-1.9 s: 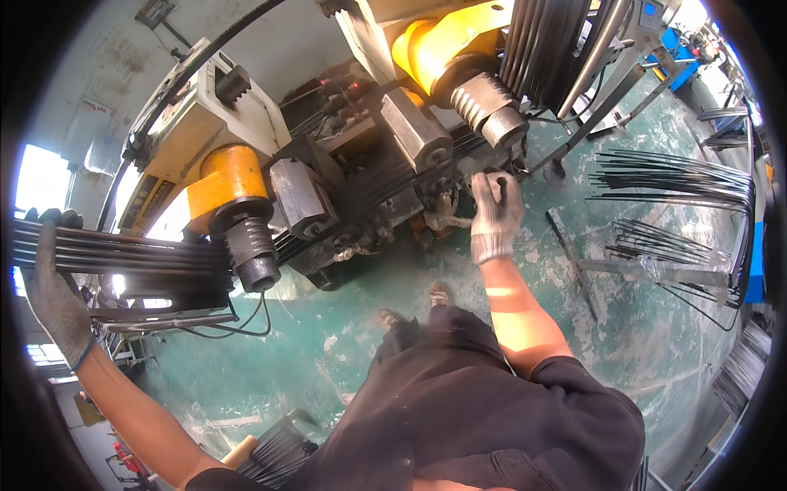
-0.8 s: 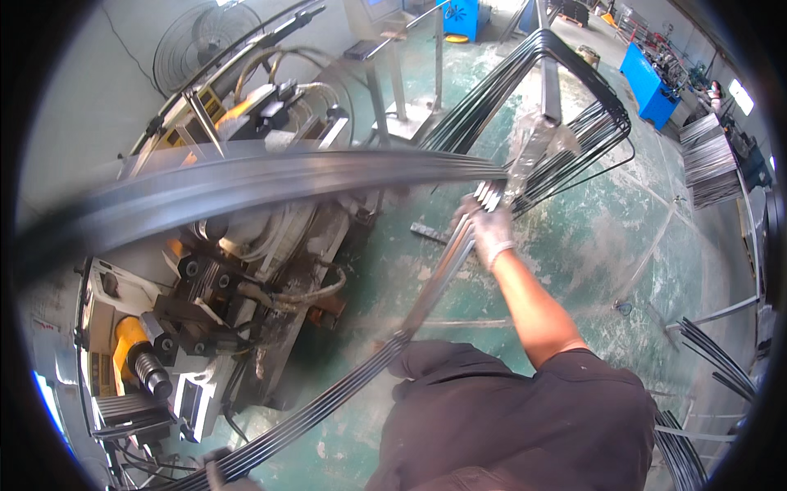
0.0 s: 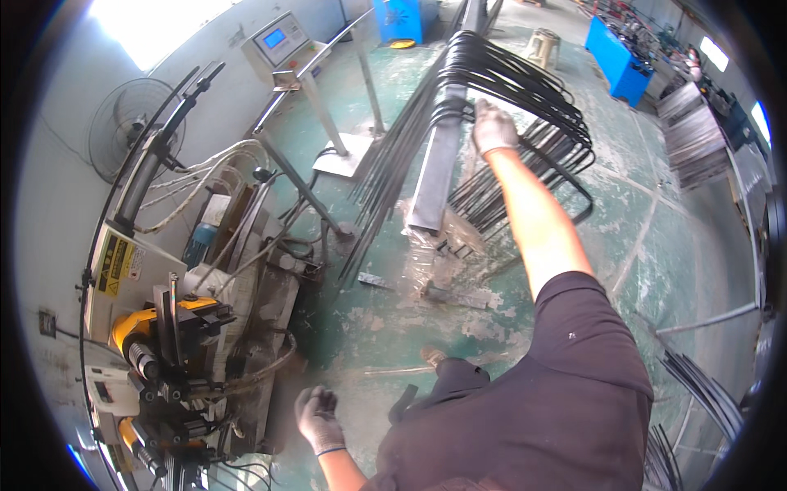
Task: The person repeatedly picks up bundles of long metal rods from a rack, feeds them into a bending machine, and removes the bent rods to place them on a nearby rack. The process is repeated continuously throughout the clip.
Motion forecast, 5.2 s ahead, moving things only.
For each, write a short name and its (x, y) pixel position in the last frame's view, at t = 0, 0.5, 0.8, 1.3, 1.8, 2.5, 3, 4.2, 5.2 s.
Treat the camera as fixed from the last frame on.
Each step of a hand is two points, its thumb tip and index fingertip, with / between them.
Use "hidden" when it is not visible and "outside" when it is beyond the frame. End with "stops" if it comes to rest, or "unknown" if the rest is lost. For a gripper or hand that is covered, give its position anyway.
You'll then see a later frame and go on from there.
bundle of bent black metal rods: (523, 145) (519, 106) hidden hidden hidden hidden hidden hidden hidden
left hand: (314, 402)/(308, 391) (363, 449)/(359, 446) (380, 485)/(378, 478) outside outside outside outside outside outside
right hand: (479, 113)/(478, 110) (491, 112)/(503, 104) (465, 230)/(472, 225) (330, 391)/(327, 383) (323, 474)/(321, 472) outside outside outside outside

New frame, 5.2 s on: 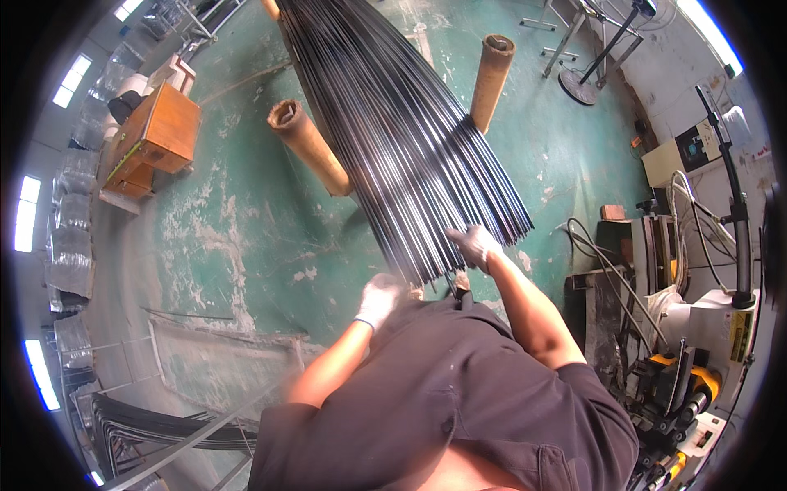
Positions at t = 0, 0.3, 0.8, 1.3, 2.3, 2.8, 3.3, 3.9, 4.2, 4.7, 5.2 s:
bundle of long black metal rods: (412, 153) (437, 190) (428, 236) (537, 362) (663, 391) (674, 385) (663, 405) (662, 413) stops
left hand: (394, 289)/(392, 280) (422, 247)/(422, 245) (435, 215)/(437, 219) (510, 166)/(520, 171) (700, 240)/(696, 244) (693, 251)/(694, 252) (680, 250)/(677, 257) (685, 254)/(681, 260) (687, 286)/(685, 291) (682, 269)/(683, 271) (690, 281)/(688, 287)
right hand: (448, 231)/(465, 246) (519, 349)/(531, 347) (502, 410)/(511, 414) (549, 452)/(549, 453) (631, 460)/(632, 453) (655, 443)/(652, 440) (655, 436)/(653, 432) (661, 433)/(658, 430) (657, 418)/(658, 419) (664, 433)/(662, 427) (659, 438)/(656, 432)

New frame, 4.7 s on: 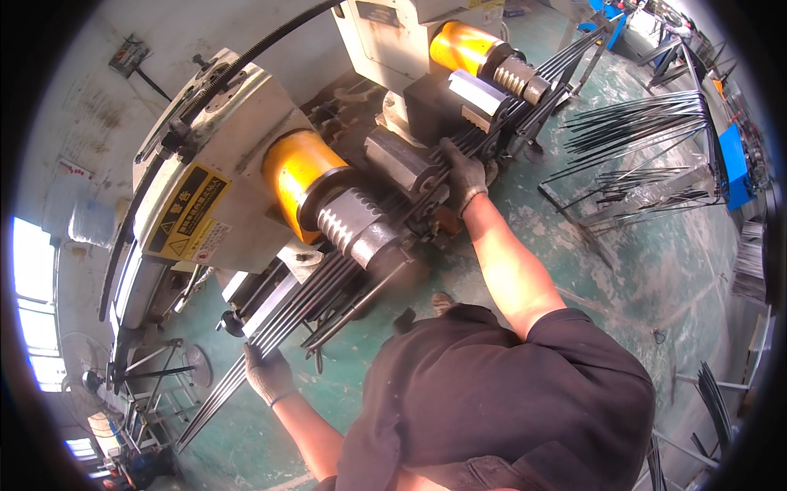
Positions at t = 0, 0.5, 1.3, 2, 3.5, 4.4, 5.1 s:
bundle of long black metal rods: (418, 196) (422, 201) (357, 263) (350, 268) (320, 299) (443, 199) (443, 199)
left hand: (253, 345)/(252, 338) (251, 342)/(258, 329) (219, 401)/(220, 389) (184, 446)/(191, 438) (188, 435)/(183, 428) (218, 439)/(224, 426) (328, 370)/(333, 369)
right hand: (443, 142)/(435, 155) (454, 139)/(447, 148) (482, 229)/(480, 241) (481, 309)/(487, 321) (424, 304)/(429, 312) (414, 338)/(423, 334) (502, 305)/(510, 309)

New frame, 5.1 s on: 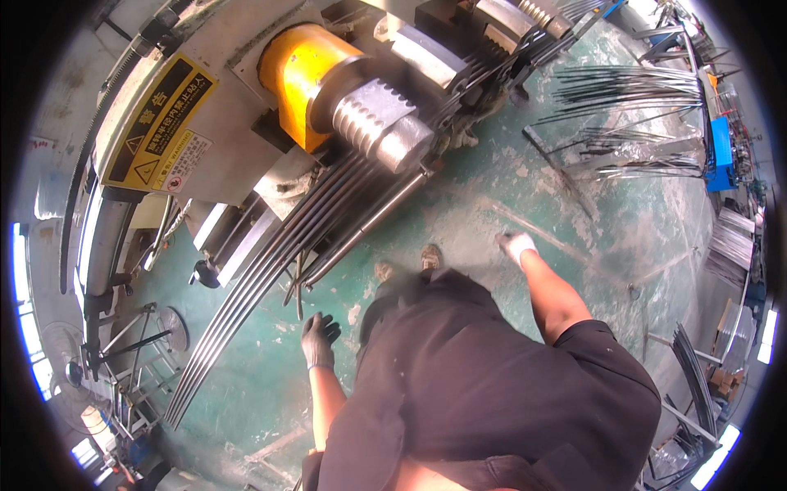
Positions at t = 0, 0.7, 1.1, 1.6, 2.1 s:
left hand: (316, 314)/(320, 313) (335, 294)/(329, 295) (391, 287)/(388, 289) (360, 278)/(359, 276) (239, 315)/(242, 304)
right hand: (496, 237)/(502, 242) (488, 208)/(495, 216) (480, 151)/(480, 153) (516, 211)/(521, 214) (572, 70)/(574, 71)

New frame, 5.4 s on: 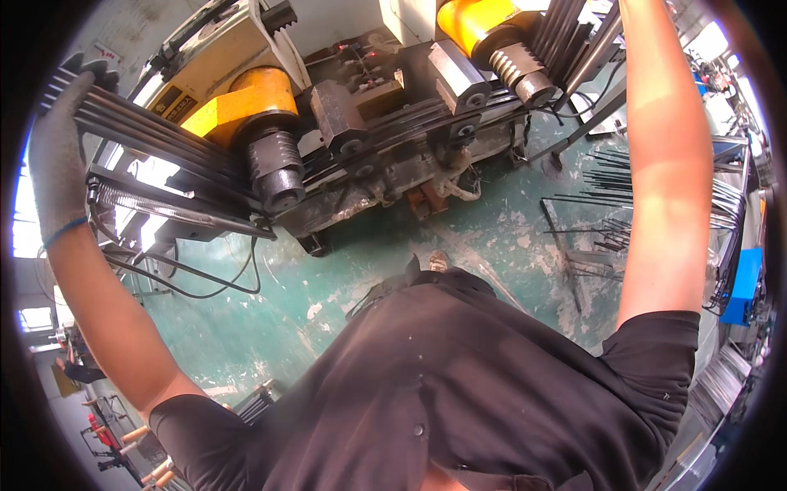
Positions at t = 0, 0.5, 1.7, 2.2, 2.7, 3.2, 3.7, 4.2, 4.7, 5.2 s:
bundle of long black metal rods: (400, 129) (410, 129) (414, 142) (594, 268) (696, 342) (729, 295) (759, 288) (762, 244) (754, 219) (756, 230)
large stack of U-shaped black rods: (726, 215) (726, 215) (726, 215) (726, 215) (726, 215) (726, 215) (744, 262) (736, 219) (731, 204) (724, 199)
left hand: (84, 77)/(94, 61) (103, 81)/(109, 68) (56, 202)/(57, 160) (265, 342)/(260, 317) (505, 333)/(507, 325) (663, 285)/(666, 272) (717, 253)/(714, 238) (716, 251)/(715, 231) (716, 243)/(717, 224) (721, 243)/(727, 227)

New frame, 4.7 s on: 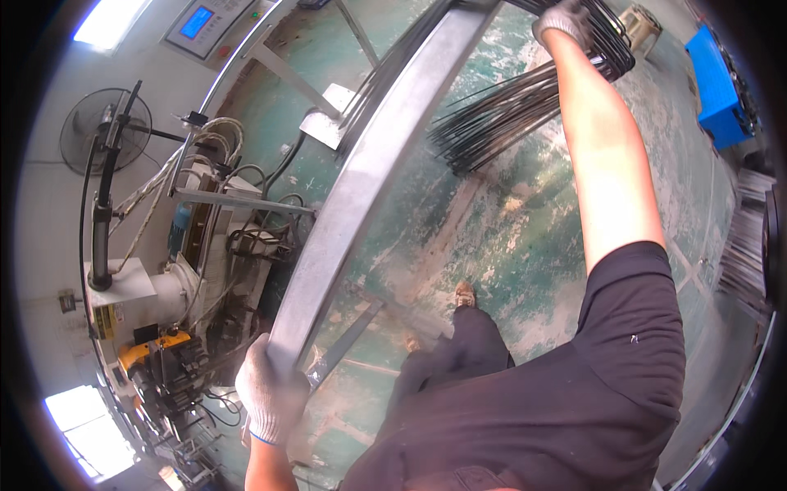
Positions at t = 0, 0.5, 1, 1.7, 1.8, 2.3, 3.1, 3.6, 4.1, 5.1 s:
bundle of long black metal rods: (559, 27) (564, 79) hidden hidden hidden hidden hidden hidden hidden hidden
left hand: (287, 374)/(267, 340) (297, 370)/(274, 341) (367, 462)/(364, 454) outside/(337, 489) outside outside outside outside stops
right hand: (550, 15)/outside (436, 317)/(434, 302) (493, 315)/(493, 302) (314, 377)/(311, 374) (292, 408)/(289, 403) (295, 459)/(293, 451) (288, 486)/(286, 482) stops

